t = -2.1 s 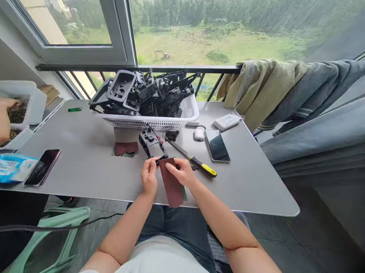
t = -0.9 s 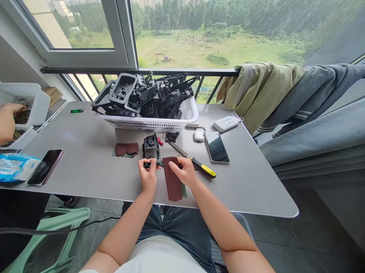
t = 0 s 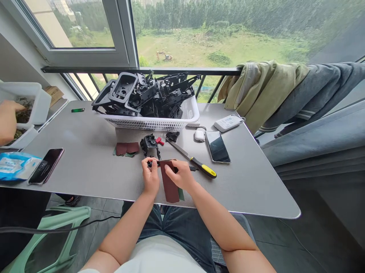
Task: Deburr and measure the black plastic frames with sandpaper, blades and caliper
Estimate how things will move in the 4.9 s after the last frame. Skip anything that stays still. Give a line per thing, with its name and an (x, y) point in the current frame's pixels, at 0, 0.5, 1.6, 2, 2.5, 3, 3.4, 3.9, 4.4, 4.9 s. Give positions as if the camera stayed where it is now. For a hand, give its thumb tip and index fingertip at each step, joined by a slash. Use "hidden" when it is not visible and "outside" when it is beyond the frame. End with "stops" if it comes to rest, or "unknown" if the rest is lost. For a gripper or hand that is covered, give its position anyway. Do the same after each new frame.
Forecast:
black plastic frame: (150, 149) (150, 149) (152, 149) (152, 149) (152, 149) (151, 151) (168, 155) (167, 154) stops
long folded red-brown and green sandpaper: (171, 181) (173, 181) (172, 182) (170, 181) (172, 184) (173, 179) (180, 173) (172, 179) (173, 182) (171, 184)
left hand: (155, 160)/(153, 161) (152, 159)/(145, 160) (153, 160)/(146, 159) (153, 160)/(148, 158) (151, 160)/(147, 158) (156, 162)/(143, 161) (159, 161)/(151, 157) (157, 161)/(153, 163) stops
right hand: (165, 167)/(171, 174) (166, 162)/(169, 168) (164, 163)/(166, 168) (163, 163)/(165, 167) (162, 165)/(164, 169) (167, 159)/(168, 164) (180, 154)/(180, 160) (168, 162)/(171, 168) (166, 165)/(169, 172) (166, 166)/(169, 173)

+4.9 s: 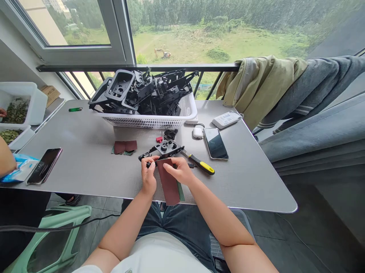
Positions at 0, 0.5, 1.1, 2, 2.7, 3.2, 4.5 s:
long folded red-brown and green sandpaper: (169, 181) (173, 178) (174, 181) (179, 183) (178, 177) (172, 180) (173, 184)
left hand: (152, 162)/(152, 163) (153, 160)/(147, 161) (155, 167)/(150, 163) (154, 164)/(151, 165) (156, 162)/(144, 153) (156, 160)/(143, 153) (155, 163)/(144, 159)
right hand: (164, 164)/(167, 170) (167, 160)/(170, 166) (166, 164)/(170, 170) (168, 163)/(171, 168) (174, 156)/(175, 161) (168, 161)/(172, 167) (166, 165)/(172, 170)

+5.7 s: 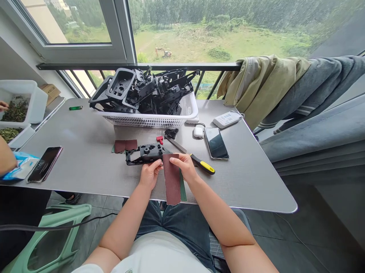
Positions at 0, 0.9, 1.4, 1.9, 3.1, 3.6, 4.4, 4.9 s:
black plastic frame: (146, 155) (143, 161) (144, 155) (146, 156) (137, 159) (140, 155) (153, 155) (152, 152)
long folded red-brown and green sandpaper: (173, 179) (173, 181) (176, 176) (179, 176) (171, 180) (175, 177) (183, 177) (177, 176)
left hand: (162, 159)/(160, 160) (159, 160)/(160, 159) (155, 161)/(156, 163) (159, 162)/(157, 162) (159, 160)/(160, 159) (157, 158)/(158, 158) (159, 159)/(157, 159) (167, 164)/(161, 156)
right hand: (168, 159)/(169, 163) (168, 163)/(174, 168) (173, 155)/(174, 160) (172, 152)/(172, 159) (169, 162)/(175, 169) (170, 159)/(175, 165) (173, 155)/(171, 157) (173, 155)/(172, 158)

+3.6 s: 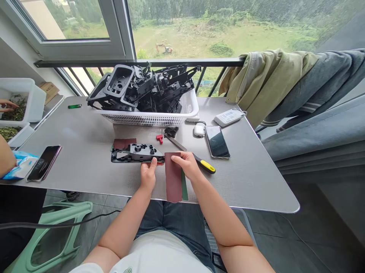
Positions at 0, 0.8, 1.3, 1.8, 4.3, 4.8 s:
black plastic frame: (139, 154) (152, 154) (151, 151) (151, 142) (161, 86) (187, 84)
long folded red-brown and green sandpaper: (175, 177) (182, 176) (177, 175) (192, 173) (222, 151) (213, 142)
left hand: (156, 157)/(157, 157) (158, 158)/(156, 158) (167, 163)/(160, 155) (178, 162)/(168, 146) (171, 103)/(170, 100) (189, 107)/(169, 96)
right hand: (169, 158)/(175, 164) (172, 154)/(170, 156) (173, 154)/(171, 157) (186, 141)/(181, 146) (205, 106)/(204, 124) (229, 98)/(225, 121)

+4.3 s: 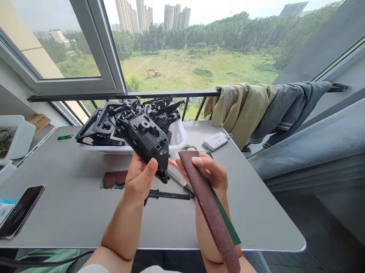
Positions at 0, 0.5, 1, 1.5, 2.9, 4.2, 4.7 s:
black plastic frame: (145, 140) (170, 136) (182, 136) (175, 142) (175, 134) (173, 134) (170, 138)
long folded red-brown and green sandpaper: (210, 210) (200, 196) (192, 196) (184, 201) (194, 203) (190, 197) (193, 196)
left hand: (156, 159)/(156, 149) (173, 162)/(155, 143) (181, 165)/(170, 161) (158, 153)/(158, 156) (173, 161)/(160, 160) (159, 158)/(154, 167) (166, 156)/(147, 160)
right hand: (188, 157)/(190, 173) (208, 152)/(209, 172) (206, 158)/(199, 166) (187, 162)/(187, 173) (196, 160)/(190, 165) (189, 166)/(194, 182) (192, 164)/(197, 179)

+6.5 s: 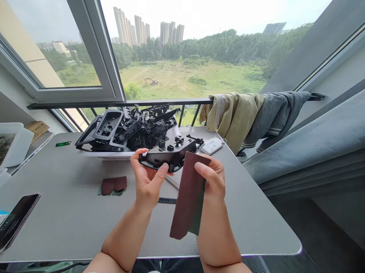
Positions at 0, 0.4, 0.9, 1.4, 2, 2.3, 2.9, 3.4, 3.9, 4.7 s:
black plastic frame: (172, 152) (159, 150) (162, 148) (165, 150) (165, 150) (166, 150) (182, 152) (182, 149) (174, 152) (164, 144)
long folded red-brown and green sandpaper: (189, 196) (185, 203) (180, 205) (186, 205) (190, 212) (193, 218) (185, 202) (187, 198) (191, 202) (174, 200)
left hand: (166, 164)/(146, 151) (153, 163)/(142, 159) (162, 170)/(152, 165) (163, 162)/(142, 156) (162, 161)/(141, 156) (163, 161)/(142, 156) (168, 158)/(149, 144) (168, 163)/(149, 140) (168, 162)/(167, 155) (154, 155)/(163, 158)
right hand: (193, 162)/(189, 169) (181, 172)/(187, 185) (177, 177)/(190, 190) (179, 171)/(184, 182) (179, 173)/(186, 183) (179, 176)/(185, 185) (190, 169)/(188, 176) (194, 165)/(189, 173) (187, 174)/(186, 180) (177, 170)/(182, 184)

